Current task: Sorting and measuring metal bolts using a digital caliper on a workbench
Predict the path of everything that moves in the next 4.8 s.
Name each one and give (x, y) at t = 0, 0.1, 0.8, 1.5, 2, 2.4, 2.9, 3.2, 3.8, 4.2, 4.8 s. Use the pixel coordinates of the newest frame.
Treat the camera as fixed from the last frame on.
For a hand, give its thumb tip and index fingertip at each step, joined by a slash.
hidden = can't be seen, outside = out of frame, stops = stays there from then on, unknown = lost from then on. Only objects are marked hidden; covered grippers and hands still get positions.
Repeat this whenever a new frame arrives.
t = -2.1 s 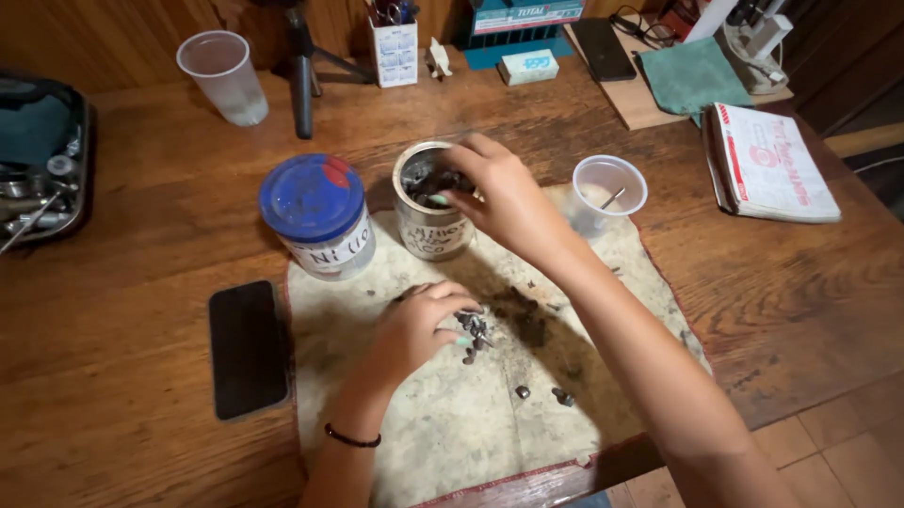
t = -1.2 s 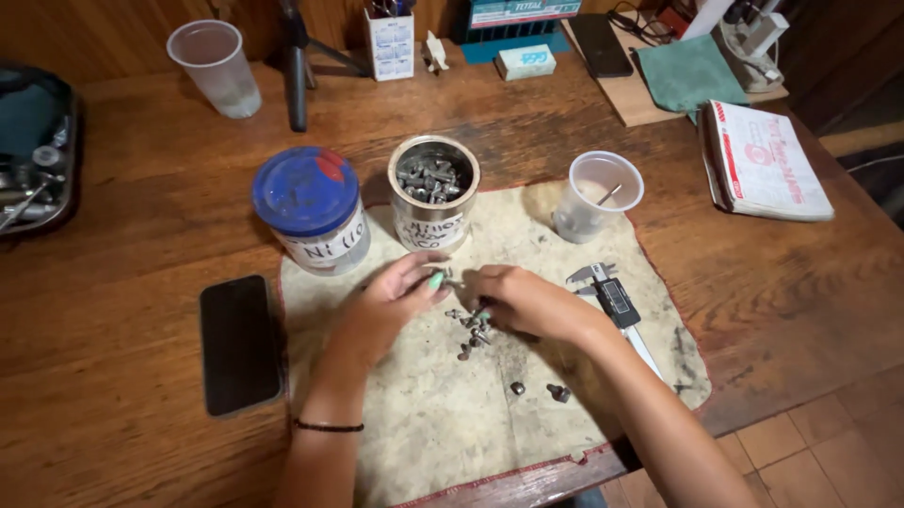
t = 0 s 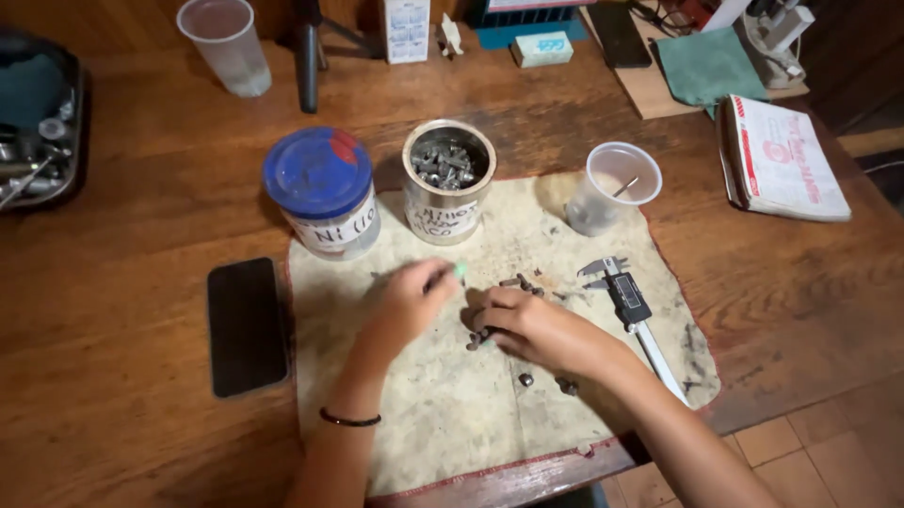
handful of dark bolts: hidden hidden hidden (472, 337) (424, 293) (464, 280) (461, 313) (454, 319) (461, 323) (460, 328) (477, 325)
small bunch of silvery bolts: (483, 332) (484, 336) (524, 281) hidden hidden hidden hidden hidden hidden hidden hidden
left hand: (464, 280)/(456, 271) (459, 238)/(452, 226) (456, 239)/(456, 216) (473, 345)/(481, 330) (433, 282)/(426, 293) (473, 289)/(470, 286) (446, 287)/(459, 288) (429, 288)/(462, 274) (425, 292)/(467, 280) (445, 296)/(471, 280) (452, 301)/(479, 288)
right hand: (487, 341)/(480, 335) (483, 345)/(474, 335) (501, 291)/(505, 275) (504, 304)/(493, 288) (499, 313)/(495, 292) (501, 305)/(496, 292) (507, 294)/(503, 278) (506, 301)/(500, 292) (501, 283)/(501, 261) (539, 289)/(543, 273) (509, 298)/(509, 275)

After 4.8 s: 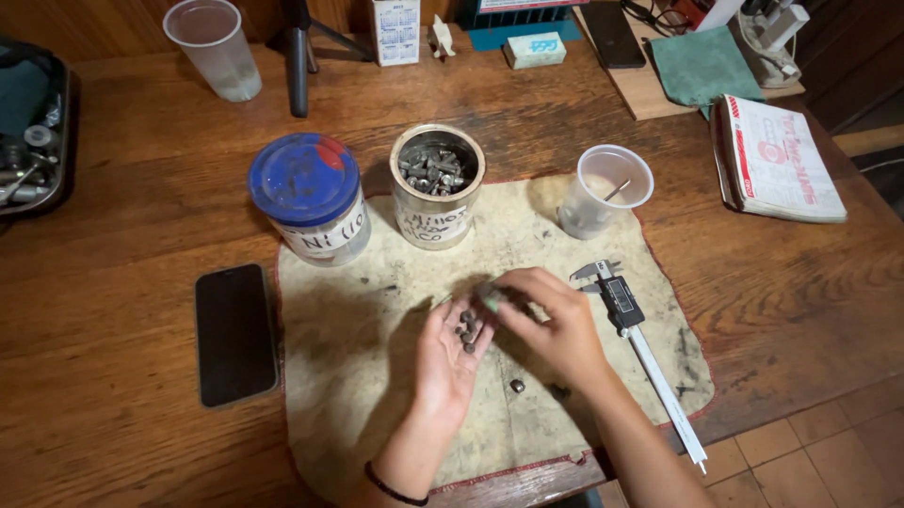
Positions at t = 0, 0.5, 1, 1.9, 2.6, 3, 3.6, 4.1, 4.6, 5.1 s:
left hand: (443, 305)/(471, 291) (424, 299)/(454, 280) (449, 303)/(466, 284) (447, 308)/(464, 295) (457, 307)/(474, 291) (445, 308)/(452, 289) (449, 308)/(459, 293) (439, 311)/(459, 298) (441, 310)/(462, 294) (443, 308)/(467, 289)
right hand: (499, 302)/(499, 279) (529, 338)/(527, 302) (533, 320)/(529, 296) (535, 294)/(528, 282) (493, 330)/(491, 304) (549, 409)/(543, 374) (493, 368)/(498, 351) (551, 312)/(538, 282) (532, 328)/(514, 312) (505, 345)/(507, 332)

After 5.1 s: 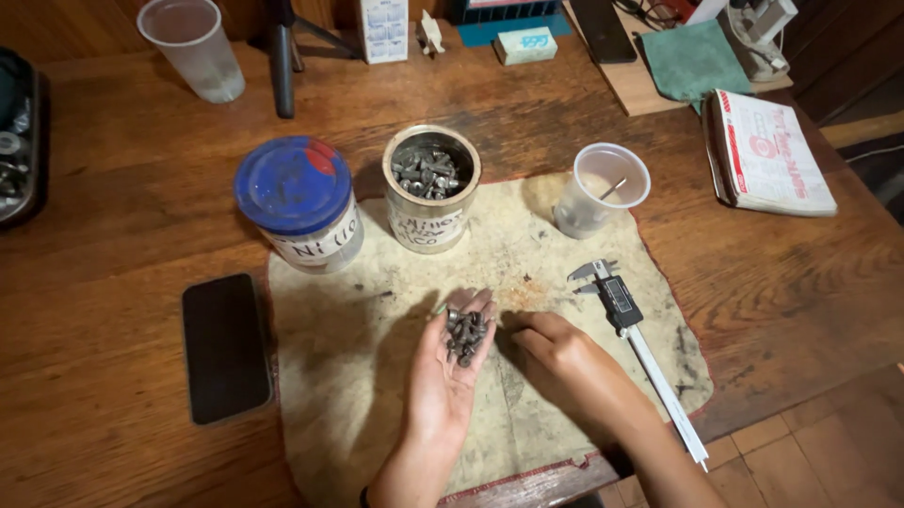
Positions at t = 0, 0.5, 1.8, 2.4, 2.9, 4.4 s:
clear plastic cup with a few bolts: (602, 189) (602, 189) (596, 258) (546, 337) (544, 289) (569, 213)
handful of dark bolts: (465, 333) (471, 290) hidden hidden hidden hidden
left hand: (442, 314)/(465, 293) (446, 265)/(461, 255) (546, 337)/(508, 258) (499, 353)/(508, 318) (520, 351)/(450, 281) (455, 351)/(433, 319)
right hand: (506, 350)/(507, 336) (478, 290)/(474, 268) (574, 296)/(589, 209) (531, 366)/(526, 294) (543, 348)/(532, 256) (548, 382)/(541, 359)

